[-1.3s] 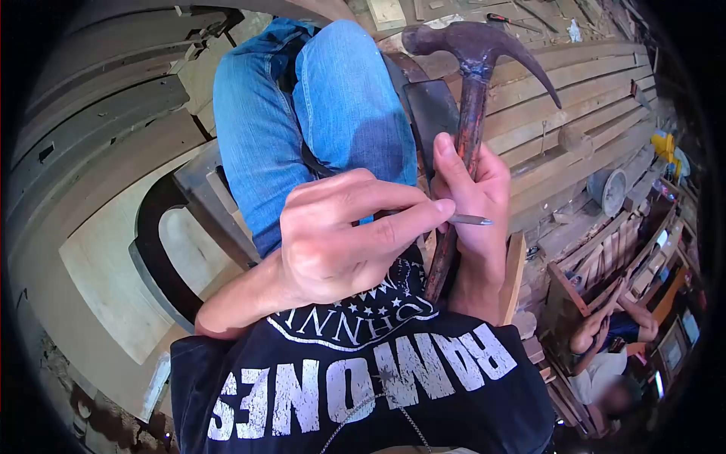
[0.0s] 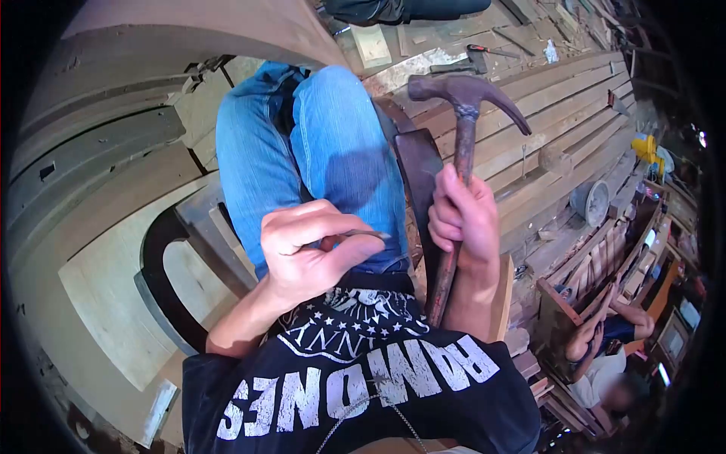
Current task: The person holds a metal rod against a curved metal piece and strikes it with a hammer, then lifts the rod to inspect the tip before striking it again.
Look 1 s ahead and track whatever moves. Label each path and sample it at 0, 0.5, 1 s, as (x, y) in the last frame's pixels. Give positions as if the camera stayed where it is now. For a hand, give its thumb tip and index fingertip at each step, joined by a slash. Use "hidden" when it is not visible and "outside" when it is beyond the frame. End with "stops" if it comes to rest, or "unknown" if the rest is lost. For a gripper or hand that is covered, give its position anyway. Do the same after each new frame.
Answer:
rusty claw hammer: (463, 165) (473, 158) (450, 155)
left hand: (358, 239)/(361, 228) (326, 194)/(299, 210) (315, 78)/(316, 136)
right hand: (450, 166)/(450, 194) (475, 130)/(474, 136) (456, 138)/(458, 150)

